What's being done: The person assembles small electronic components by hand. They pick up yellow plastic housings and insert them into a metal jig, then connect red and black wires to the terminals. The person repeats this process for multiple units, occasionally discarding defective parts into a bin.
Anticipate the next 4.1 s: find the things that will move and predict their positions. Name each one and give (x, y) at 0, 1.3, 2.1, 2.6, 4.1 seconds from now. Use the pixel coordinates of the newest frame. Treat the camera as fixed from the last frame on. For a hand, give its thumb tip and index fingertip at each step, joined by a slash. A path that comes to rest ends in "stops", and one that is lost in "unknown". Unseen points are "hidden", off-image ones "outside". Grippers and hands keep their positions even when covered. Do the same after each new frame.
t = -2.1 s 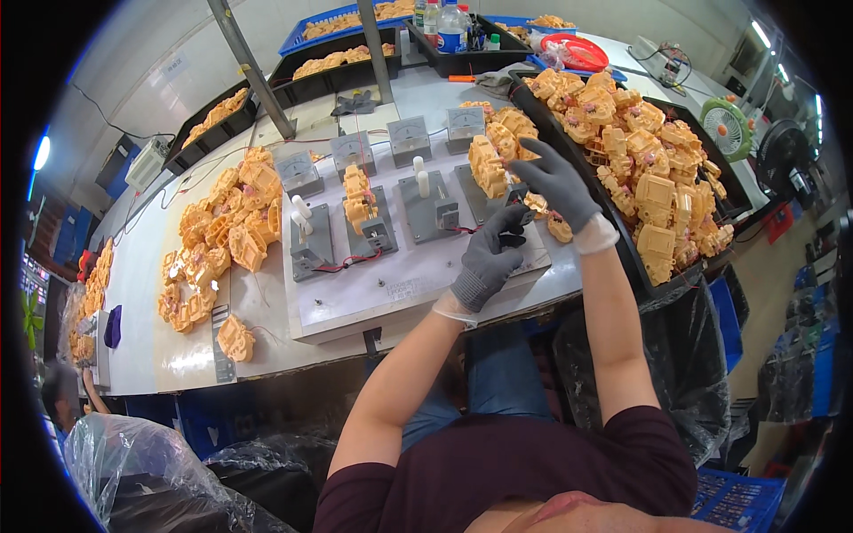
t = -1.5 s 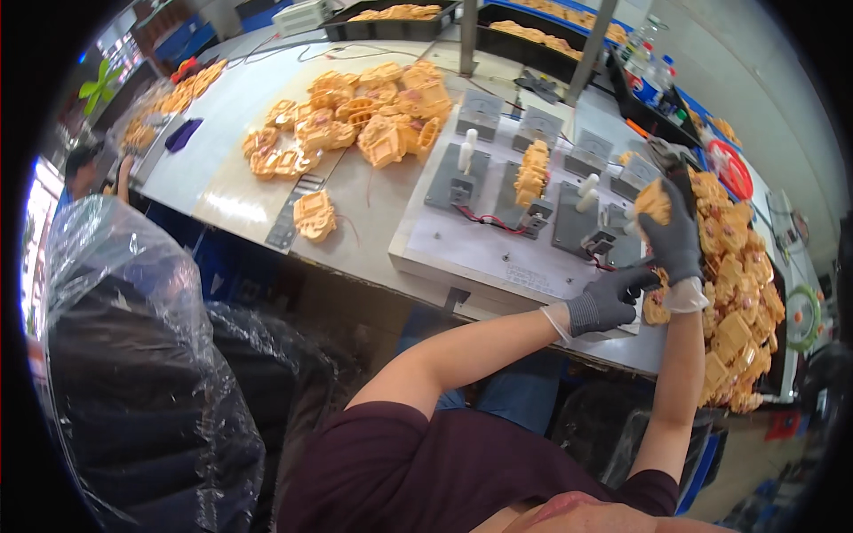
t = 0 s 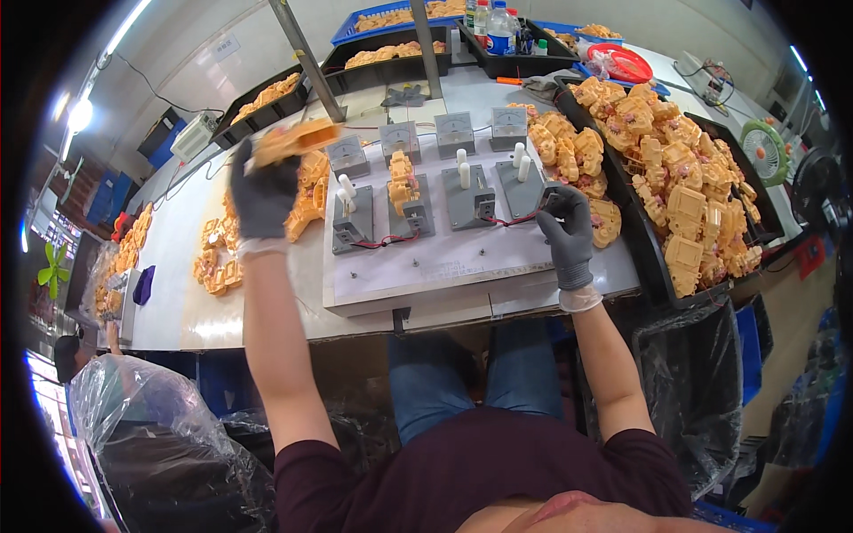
yellow plastic housing: (293, 141) (524, 163) stops
left hand: (254, 144)/(277, 132) (473, 261)/(476, 239) (375, 277)/(371, 268) (376, 278)/(372, 269) (448, 252)/(440, 239)
right hand: (539, 213)/(556, 193) (539, 236)/(551, 213) (416, 268)/(421, 261) (417, 268)/(421, 260) (456, 270)/(453, 240)

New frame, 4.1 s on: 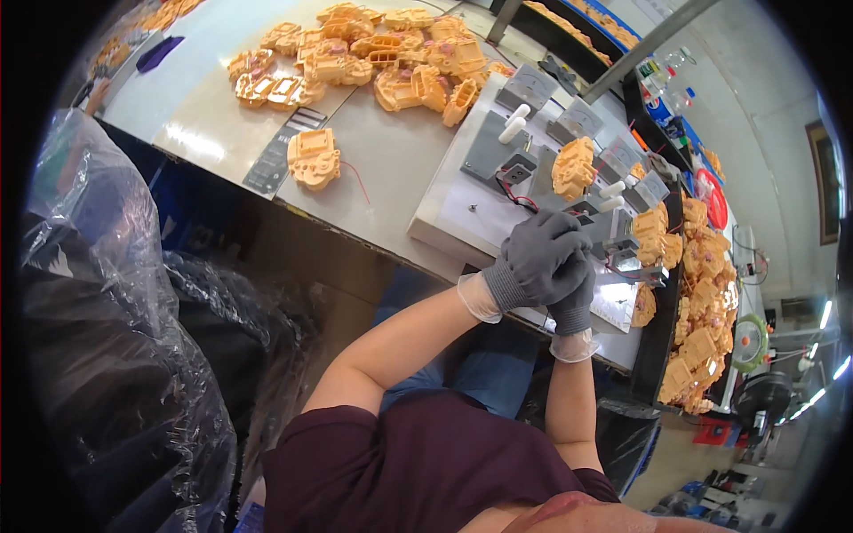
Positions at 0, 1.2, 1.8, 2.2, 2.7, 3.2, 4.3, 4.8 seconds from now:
yellow plastic housing: (574, 168) (707, 151) (668, 224) hidden hidden hidden hidden hidden
yellow plastic housing: (399, 89) (399, 89) (385, 98) (378, 104) (375, 124) (538, 105) (576, 165) (576, 165)
left hand: (580, 263)/(584, 247) (538, 246)/(558, 211) (426, 98)/(416, 77) (412, 124)/(391, 96) (380, 104)/(368, 108) (558, 79)/(548, 71) (533, 197)/(534, 176) (533, 198)/(530, 178)
right hand: (533, 263)/(550, 237) (689, 159)/(731, 151) (655, 240)/(669, 211) (687, 290)/(714, 270) (554, 259)/(595, 221) (547, 250)/(563, 211) (535, 246)/(548, 230) (615, 289)/(616, 297)

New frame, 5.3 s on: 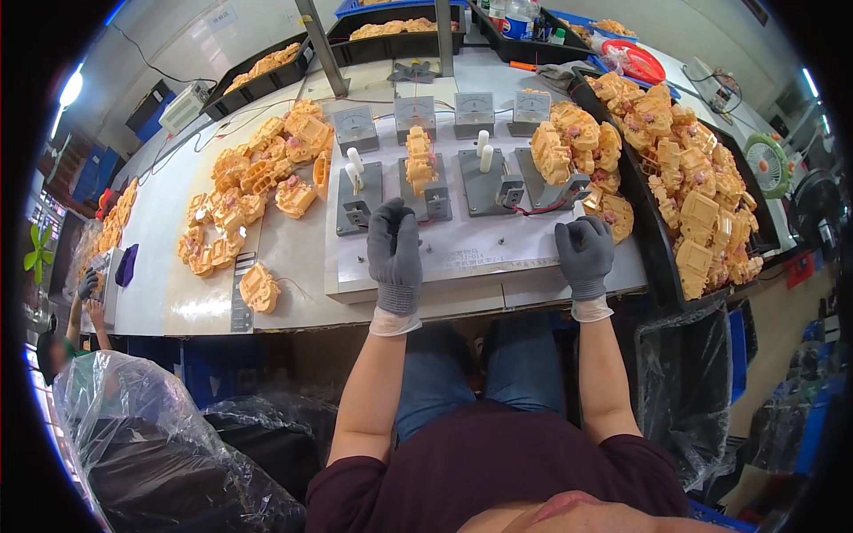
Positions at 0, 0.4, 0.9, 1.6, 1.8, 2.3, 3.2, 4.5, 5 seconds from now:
yellow plastic housing: (550, 152) (550, 152) (550, 152) (550, 152) (550, 152) (594, 76) (648, 108) hidden hidden
yellow plastic housing: (295, 196) (295, 196) (295, 196) (295, 196) (295, 196) (295, 196) (304, 208) (547, 131) (566, 150)
left hand: (406, 217)/(400, 200) (408, 218)/(400, 201) (512, 251)/(517, 229) (582, 242)/(574, 186) (572, 243)/(578, 195) (569, 246)/(574, 191) (324, 216)/(310, 199) (574, 140)/(542, 111) (588, 153)/(559, 110)
right hand: (561, 225)/(568, 233) (561, 226)/(568, 233) (560, 226)/(567, 233) (566, 234)/(575, 213) (591, 183)/(594, 163) (588, 91)/(603, 64) (644, 118)/(658, 98) (561, 216)/(574, 197) (554, 227)/(567, 205)

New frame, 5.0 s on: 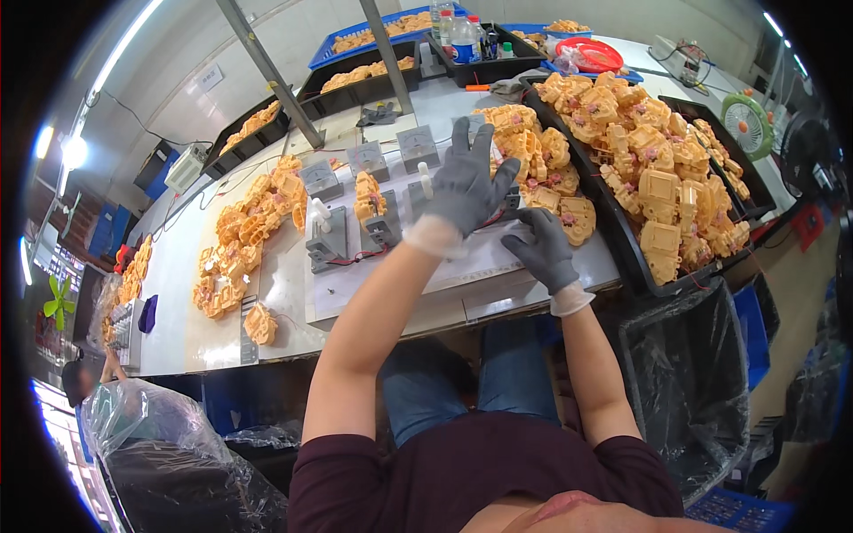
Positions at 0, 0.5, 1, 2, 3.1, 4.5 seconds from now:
yellow plastic housing: (369, 197) (369, 197) (369, 197) (369, 197) (369, 197) (565, 133)
left hand: (512, 161)/(480, 127) (356, 284)/(350, 271) (370, 286)/(361, 275) (373, 288)/(363, 276) (386, 258)/(386, 232) (252, 260)/(228, 258)
right hand: (508, 238)/(517, 214) (452, 267)/(451, 257) (393, 282)/(392, 271) (398, 280)/(398, 268) (398, 269)/(401, 257) (575, 151)/(569, 111)

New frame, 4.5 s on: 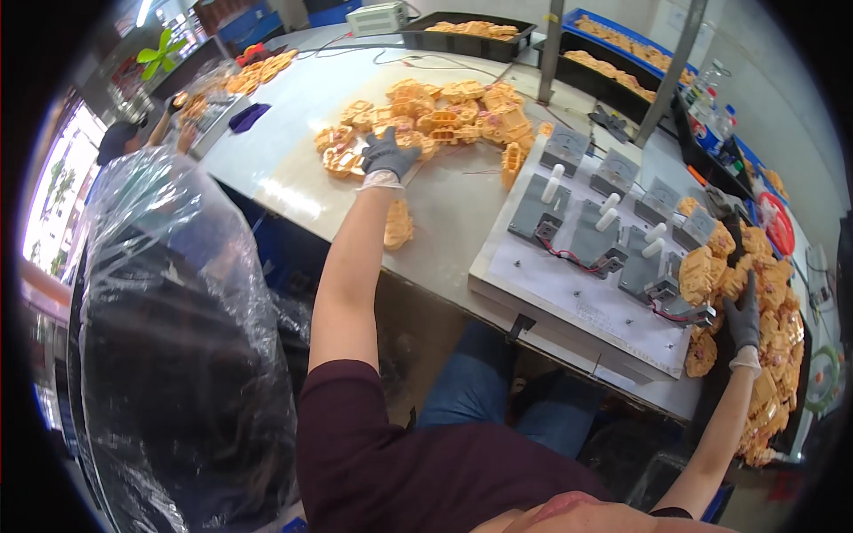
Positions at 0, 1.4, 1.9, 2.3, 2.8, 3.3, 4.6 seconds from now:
yellow plastic housing: (407, 144) (604, 196) (612, 199) (610, 216) stops
left hand: (418, 152)/(390, 129) (601, 174)/(595, 155) (622, 222)/(613, 193) (585, 265)/(585, 235) (577, 257)/(577, 236) stops
right hand: (732, 299)/(752, 269) (588, 290)/(617, 252) (583, 295)/(598, 263) (569, 285)/(581, 269) (667, 336)/(669, 343) stops

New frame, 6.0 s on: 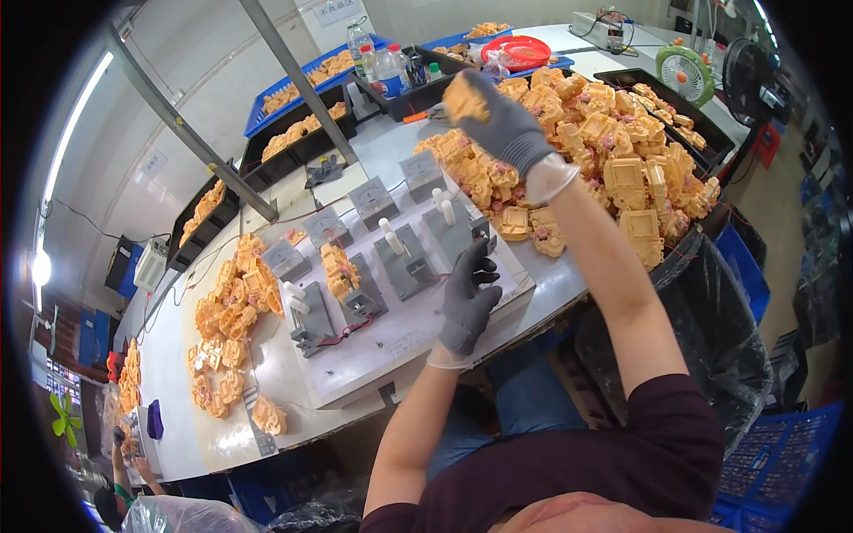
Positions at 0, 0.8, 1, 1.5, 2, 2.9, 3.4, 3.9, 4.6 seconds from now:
yellow plastic housing: (465, 100) (525, 140) (520, 136) (507, 135) hidden hidden hidden hidden hidden
yellow plastic housing: (231, 386) (231, 386) (230, 389) (228, 394) (197, 396) (433, 174) (440, 189) (445, 191) (448, 193)
left hand: (498, 291)/(485, 238) (309, 327)/(297, 311) (242, 356)/(223, 354) (244, 379)/(223, 384) (188, 408)/(188, 391) (452, 172)/(432, 163) (461, 183)/(438, 179) (457, 178)/(445, 178) (456, 170)/(441, 174)
right hand: (461, 121)/(466, 70) (546, 144)/(523, 120) (542, 145)/(527, 111) (531, 256)/(541, 214) (538, 236)/(537, 194) (479, 251)/(483, 238) stops

